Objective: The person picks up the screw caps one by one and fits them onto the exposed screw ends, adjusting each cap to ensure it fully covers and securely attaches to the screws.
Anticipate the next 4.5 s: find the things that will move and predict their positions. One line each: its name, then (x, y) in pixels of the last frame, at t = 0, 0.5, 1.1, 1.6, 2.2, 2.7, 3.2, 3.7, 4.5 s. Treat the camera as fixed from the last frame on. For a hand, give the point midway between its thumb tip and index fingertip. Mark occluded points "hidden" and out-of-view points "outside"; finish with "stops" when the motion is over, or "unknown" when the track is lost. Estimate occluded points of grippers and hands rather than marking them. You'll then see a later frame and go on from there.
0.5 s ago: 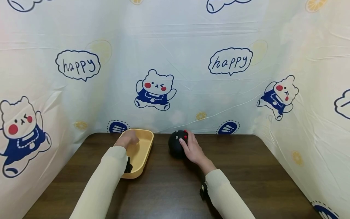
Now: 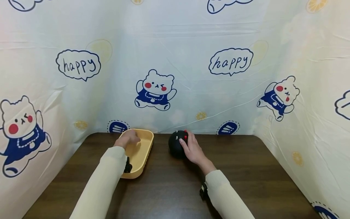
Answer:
small red screw cap: hidden hidden (140, 142) (144, 143) (146, 145) (147, 146) (148, 144) (150, 140) (159, 133)
left hand: (132, 141) (131, 141) (133, 142) (138, 143) (139, 145) (143, 145) (144, 142) (145, 137) (153, 131)

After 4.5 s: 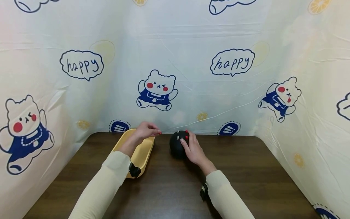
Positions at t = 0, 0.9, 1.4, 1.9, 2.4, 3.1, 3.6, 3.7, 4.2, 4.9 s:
small red screw cap: (161, 133) (169, 129) (172, 128) (175, 128) (177, 129) stops
left hand: (154, 131) (162, 128) (166, 126) (171, 127) (173, 128) (174, 131) (173, 132) (173, 132) (169, 131) (146, 131)

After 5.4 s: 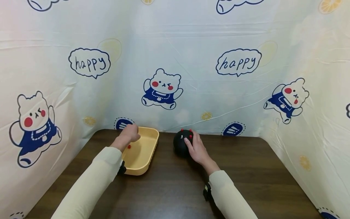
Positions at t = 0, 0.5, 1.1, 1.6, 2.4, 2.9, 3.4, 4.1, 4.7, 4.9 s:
small red screw cap: (129, 147) (129, 147) (133, 147) hidden hidden hidden hidden hidden (150, 150) (151, 149)
left hand: (132, 136) (131, 141) (132, 144) (128, 146) (133, 147) (138, 146) (135, 148) (137, 150) (145, 150) (146, 149)

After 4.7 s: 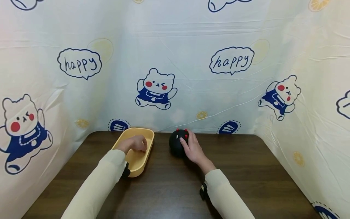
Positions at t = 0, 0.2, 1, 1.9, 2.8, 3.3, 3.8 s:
small red screw cap: (145, 151) (146, 150) (148, 146) (157, 138) (170, 133) (176, 133) (177, 135)
left hand: (140, 151) (141, 150) (143, 145) (151, 137) (165, 133) (171, 133) (173, 135)

